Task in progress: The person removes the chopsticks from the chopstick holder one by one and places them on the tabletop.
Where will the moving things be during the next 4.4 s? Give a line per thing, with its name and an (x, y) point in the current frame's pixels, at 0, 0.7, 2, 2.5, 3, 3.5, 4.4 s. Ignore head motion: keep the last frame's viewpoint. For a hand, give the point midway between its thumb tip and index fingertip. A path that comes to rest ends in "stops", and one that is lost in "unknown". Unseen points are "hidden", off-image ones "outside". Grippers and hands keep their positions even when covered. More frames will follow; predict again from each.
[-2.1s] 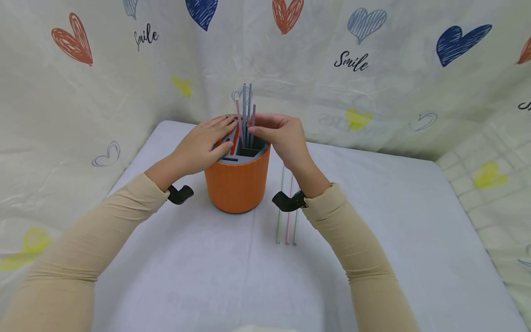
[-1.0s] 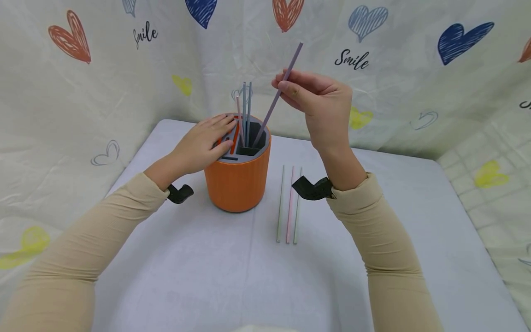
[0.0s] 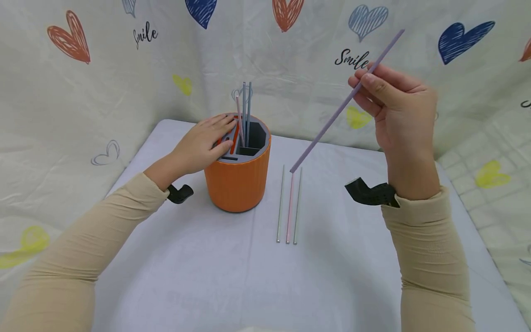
purple chopstick: (348, 101) (330, 160) (311, 205) (310, 206) (310, 207) stops
right hand: (377, 69) (345, 130) (320, 176) (318, 179) (320, 182) (325, 175) (304, 144)

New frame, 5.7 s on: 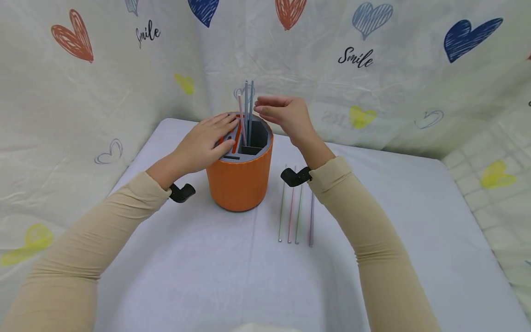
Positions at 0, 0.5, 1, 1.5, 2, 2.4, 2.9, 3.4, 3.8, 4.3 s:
blue chopstick: (251, 113) (251, 112) (250, 112) (252, 110) (259, 99) (269, 86) (316, 64) (343, 99) (341, 146) (339, 172)
right hand: (265, 102) (258, 100) (256, 101) (260, 96) (267, 78) (284, 56) (355, 17) (373, 61) (360, 111) (354, 140)

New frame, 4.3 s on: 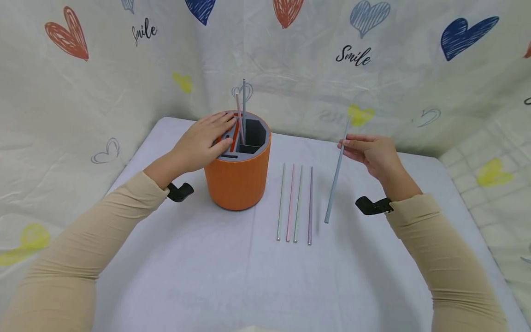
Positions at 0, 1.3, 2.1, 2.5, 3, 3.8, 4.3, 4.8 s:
blue chopstick: (338, 171) (324, 205) (321, 207) stops
right hand: (352, 138) (333, 174) (330, 180) (331, 177) (324, 152) (299, 128) (286, 116) (259, 113)

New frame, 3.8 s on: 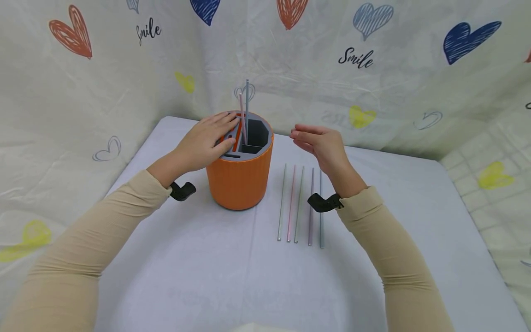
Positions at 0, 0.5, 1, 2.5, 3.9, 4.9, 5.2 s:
pink chopstick: (243, 119) (243, 119) (243, 119) (265, 95) (340, 154) (337, 201) (334, 204)
right hand: (302, 129) (289, 117) (263, 114) (274, 76) (354, 123) (344, 173) (340, 177)

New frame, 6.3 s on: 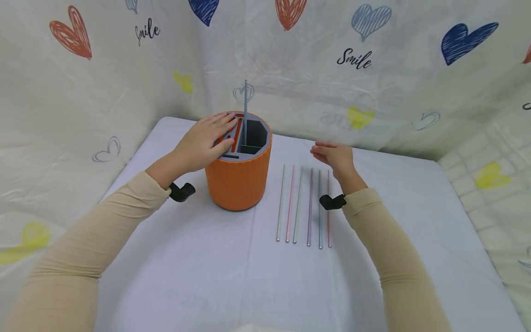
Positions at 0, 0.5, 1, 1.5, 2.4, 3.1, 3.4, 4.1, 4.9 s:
purple chopstick: (246, 113) (246, 113) (246, 113) (246, 113) (247, 113) (264, 94) (275, 84) (367, 68) hidden
right hand: (322, 144) (293, 108) (270, 98) (257, 98) (255, 102) (273, 75) (288, 59) (391, 42) unknown

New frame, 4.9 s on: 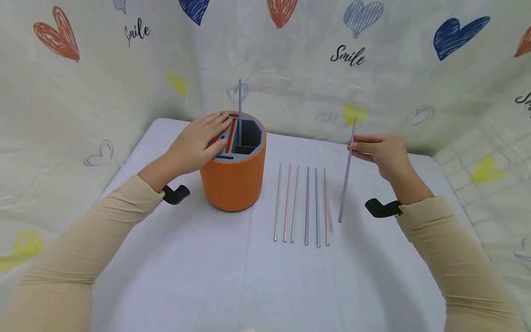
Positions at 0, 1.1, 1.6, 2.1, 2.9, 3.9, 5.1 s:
purple chopstick: hidden (335, 205) (333, 206) (329, 218) stops
blue chopstick: (240, 113) (240, 113) (240, 113) (240, 113) (240, 113) (242, 108) (350, 130)

